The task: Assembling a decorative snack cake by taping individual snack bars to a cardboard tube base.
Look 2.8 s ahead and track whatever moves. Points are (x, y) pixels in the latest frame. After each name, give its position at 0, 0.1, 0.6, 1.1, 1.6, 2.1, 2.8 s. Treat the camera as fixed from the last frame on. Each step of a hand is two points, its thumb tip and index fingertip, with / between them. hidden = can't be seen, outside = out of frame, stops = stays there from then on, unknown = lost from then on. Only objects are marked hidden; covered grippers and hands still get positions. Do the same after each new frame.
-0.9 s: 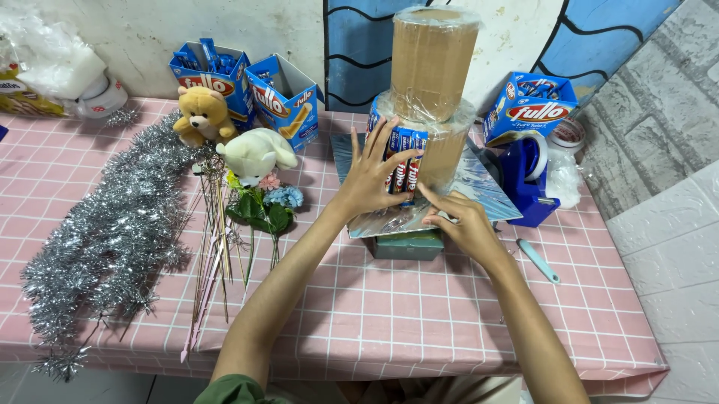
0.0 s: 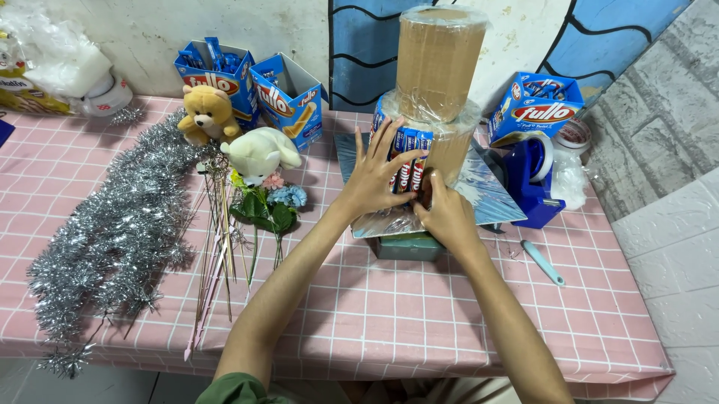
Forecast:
right hand: (414, 206)/(425, 189) (416, 206)/(424, 188) (424, 203)/(424, 198) (419, 198)/(432, 190) (423, 197)/(437, 192) (422, 198)/(435, 197) (433, 202)/(435, 198)

